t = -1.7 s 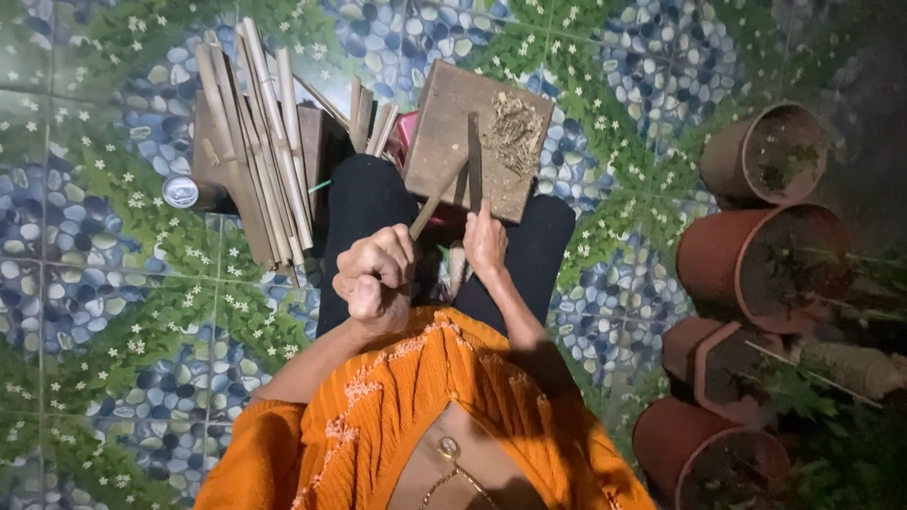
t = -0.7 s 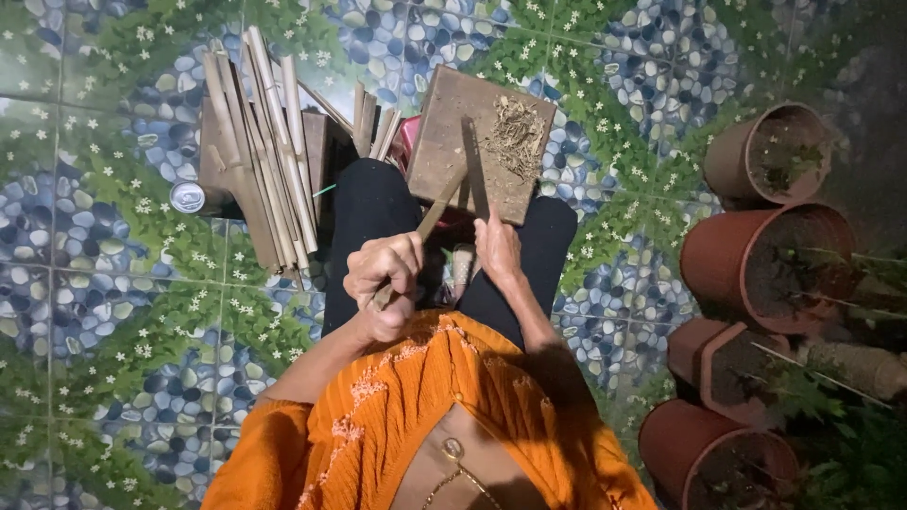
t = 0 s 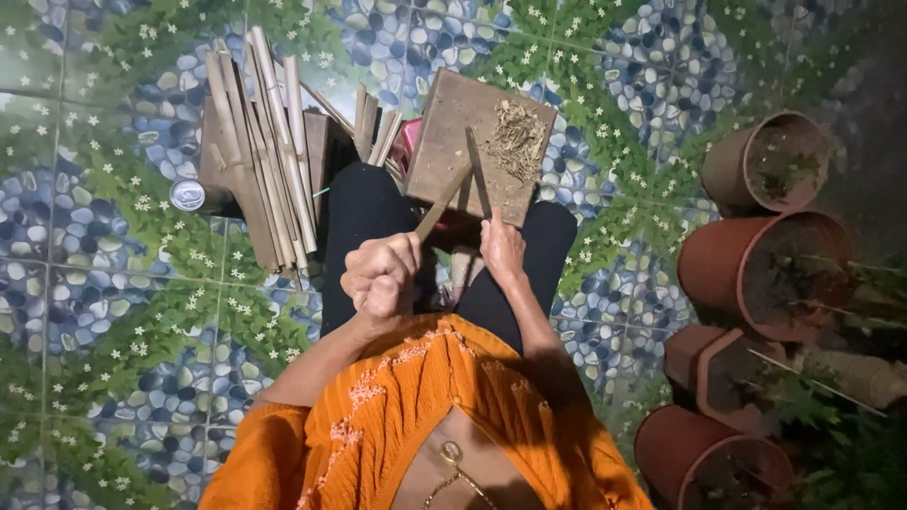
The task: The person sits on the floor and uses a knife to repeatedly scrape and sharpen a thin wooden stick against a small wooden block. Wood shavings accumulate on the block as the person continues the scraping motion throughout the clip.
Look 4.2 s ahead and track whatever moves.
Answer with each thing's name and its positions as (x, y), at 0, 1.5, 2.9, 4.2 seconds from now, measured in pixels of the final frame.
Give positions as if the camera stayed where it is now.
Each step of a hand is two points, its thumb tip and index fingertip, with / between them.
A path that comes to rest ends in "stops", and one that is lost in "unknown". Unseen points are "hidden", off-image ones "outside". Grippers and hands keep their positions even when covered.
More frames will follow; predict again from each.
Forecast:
dark-bladed cleaver knife: (479, 181) (465, 187) (438, 221) (472, 181)
thin flat bamboo stick: (424, 229) (430, 239) (421, 231) (457, 227)
left hand: (393, 277)/(400, 294) (404, 296)/(400, 308) (402, 284)/(393, 291) (456, 282)/(449, 292)
right hand: (485, 223)/(493, 213) (474, 223)/(479, 213) (454, 244)/(452, 230) (481, 227)/(483, 214)

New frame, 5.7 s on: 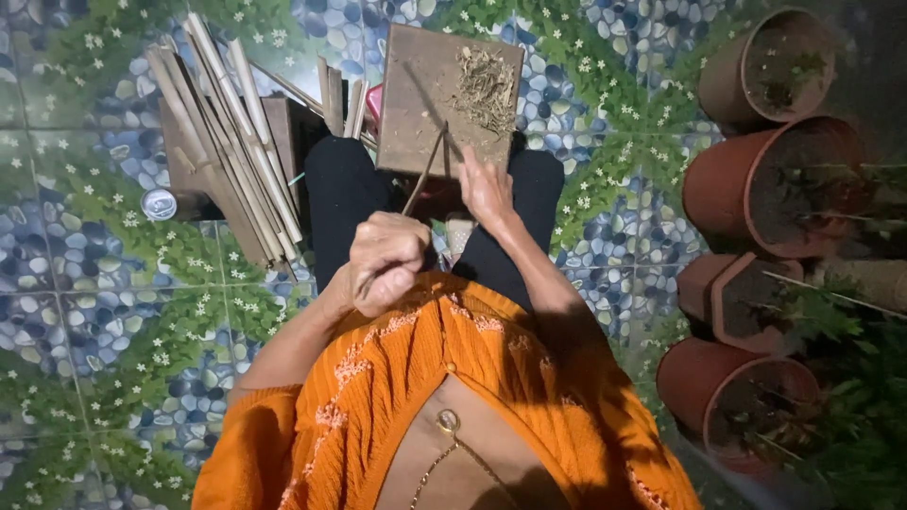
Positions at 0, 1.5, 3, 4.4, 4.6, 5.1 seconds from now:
dark-bladed cleaver knife: (442, 125) (415, 186) (438, 152) (435, 139) (405, 160) (445, 144)
thin flat bamboo stick: (411, 201) (369, 187) (334, 177) (395, 166) (384, 183) (378, 183)
left hand: (406, 273)/(401, 281) (291, 226)/(334, 243) (195, 201)/(248, 208) (371, 201)/(379, 213) (292, 208)/(347, 240) (307, 207)/(336, 241)
right hand: (456, 171)/(462, 153) (435, 208)/(434, 195) (436, 194)/(437, 179) (414, 182)/(408, 182) (409, 190)/(408, 182) (453, 193)/(465, 181)

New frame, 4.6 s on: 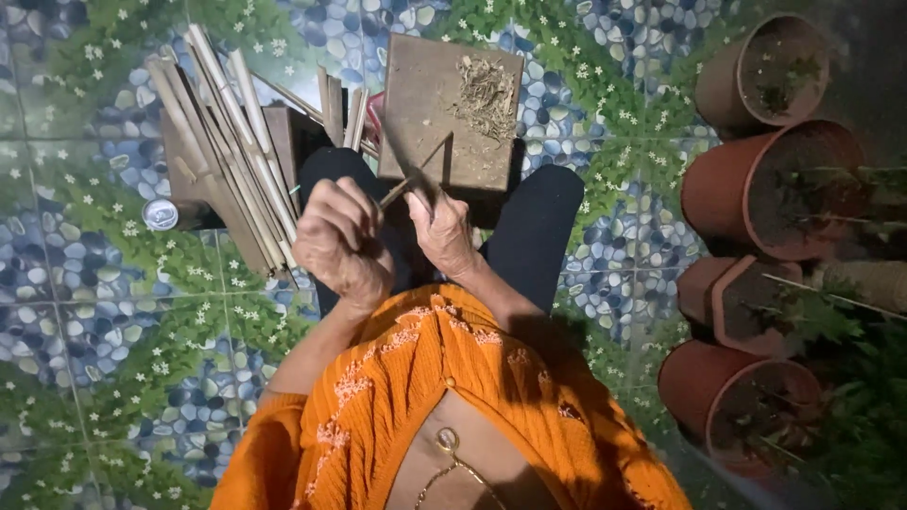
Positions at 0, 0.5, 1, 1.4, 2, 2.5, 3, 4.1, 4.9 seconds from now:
dark-bladed cleaver knife: (410, 170) (447, 152) (454, 149) (445, 143) (440, 144) (432, 194) (438, 161) (460, 145) (463, 149)
thin flat bamboo stick: (393, 195) (386, 196) (391, 200) (397, 198) (400, 199) (418, 216) (415, 224) (434, 235) (422, 187)
left hand: (302, 222)/(355, 252) (317, 221)/(344, 254) (355, 246)/(362, 260) (369, 246)/(373, 269) (374, 246)/(378, 271) (425, 295)/(406, 305) (422, 308)/(404, 315) (461, 341)/(433, 334) (418, 229)/(408, 256)
right hand: (414, 199)/(413, 191) (455, 201)/(467, 189) (461, 196)/(466, 184) (462, 188)/(468, 178) (457, 187)/(460, 180) (447, 213)/(443, 208) (454, 203)/(460, 206) (480, 180)/(486, 178) (469, 193)/(477, 189)

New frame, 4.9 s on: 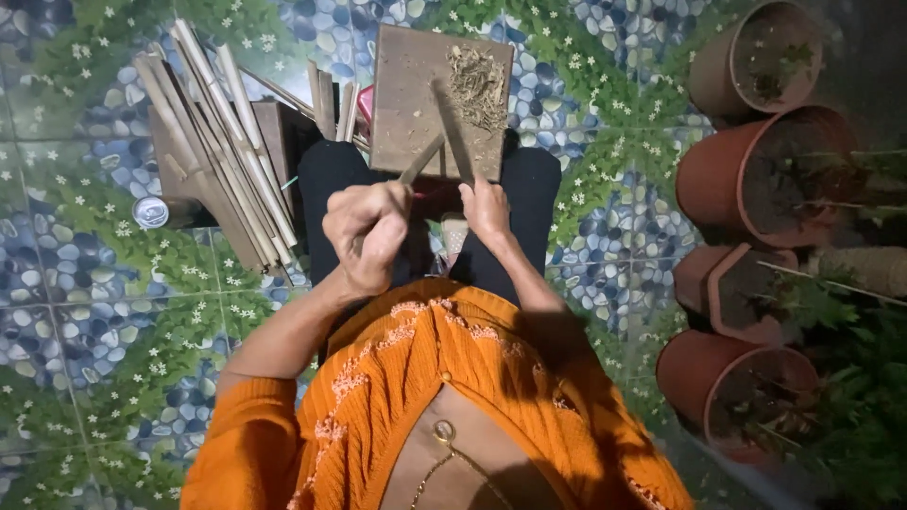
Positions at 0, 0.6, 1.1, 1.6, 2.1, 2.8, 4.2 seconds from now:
dark-bladed cleaver knife: (455, 142) (450, 112) (458, 137) (418, 147) (433, 142) (431, 136) (448, 142)
thin flat bamboo stick: (408, 176) (468, 114) (432, 122) (378, 223) (359, 231) (354, 210) (343, 179)
left hand: (404, 218)/(396, 247) (434, 146)/(414, 75) (386, 225)/(400, 215) (361, 257)/(374, 225) (343, 242)/(379, 217) (311, 264)/(325, 236) (213, 227)/(264, 240)
right hand: (461, 186)/(469, 182) (426, 214)/(453, 189) (426, 169)/(421, 185) (432, 188)/(442, 179) (443, 184)/(451, 173) stops

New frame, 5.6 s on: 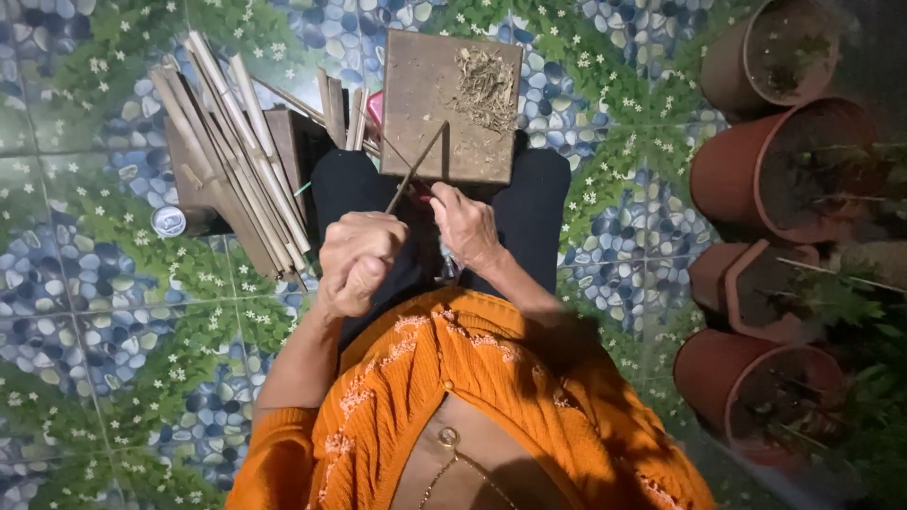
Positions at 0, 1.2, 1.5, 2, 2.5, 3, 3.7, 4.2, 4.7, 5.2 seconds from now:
dark-bladed cleaver knife: (414, 173) (456, 125) (459, 125) (452, 132) (453, 160) (425, 180) (460, 147) (461, 154) (398, 189) (432, 189)
thin flat bamboo stick: (395, 200) (395, 201) (396, 247) (399, 186) (382, 218) (370, 207) (390, 209) (386, 211) (375, 221) (374, 215)
left hand: (372, 261)/(376, 278) (431, 270)/(398, 282) (437, 257)/(421, 243) (402, 205)/(404, 199) (379, 224)/(382, 216) (355, 209)/(367, 213) (395, 231)/(395, 216) (391, 229)/(393, 216) (377, 222)/(384, 221) (368, 220)/(373, 220)
right hand: (432, 203)/(431, 188) (429, 185)/(420, 170) (427, 174)/(420, 166) (462, 179)/(467, 168) (459, 182)/(461, 173) (433, 198)/(431, 186) (472, 185)/(473, 175) (458, 189)/(464, 170) (436, 223)/(433, 200) (438, 208)/(439, 197)

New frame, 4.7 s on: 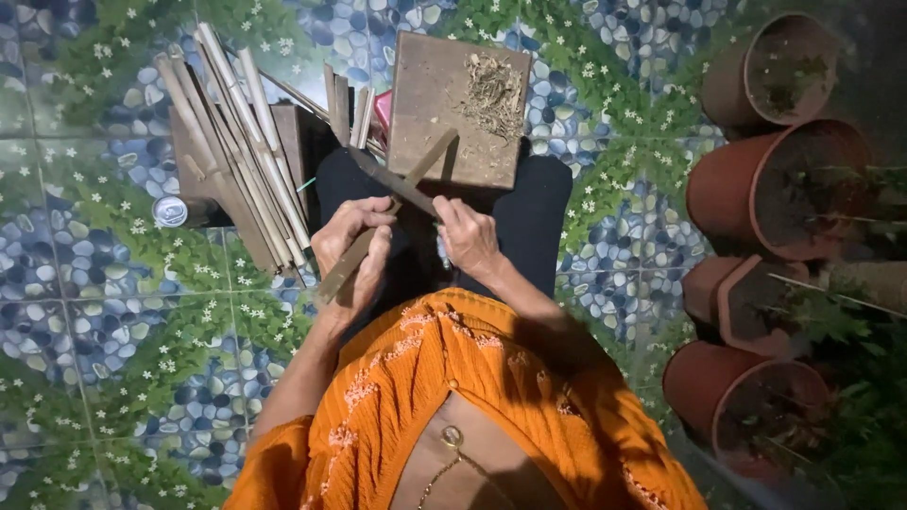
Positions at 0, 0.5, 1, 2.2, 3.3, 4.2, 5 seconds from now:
dark-bladed cleaver knife: (402, 188) (436, 189) (463, 147) (441, 190) (441, 184) (416, 196) (447, 199)
thin flat bamboo stick: (383, 221) (381, 214) (376, 216) (385, 216) (399, 223) (406, 221) (393, 219)
left hand: (385, 222)/(392, 221) (376, 219)/(381, 220) (369, 222)/(375, 223) (376, 219)/(381, 222) (403, 229)/(399, 223) (410, 229)/(407, 234) (403, 226)/(395, 225)
right hand: (439, 224)/(436, 201) (442, 209)/(443, 198) (470, 192)/(476, 186) (442, 209)/(445, 196) (448, 206)/(449, 194) (453, 230)/(445, 215) (453, 213)/(452, 202)

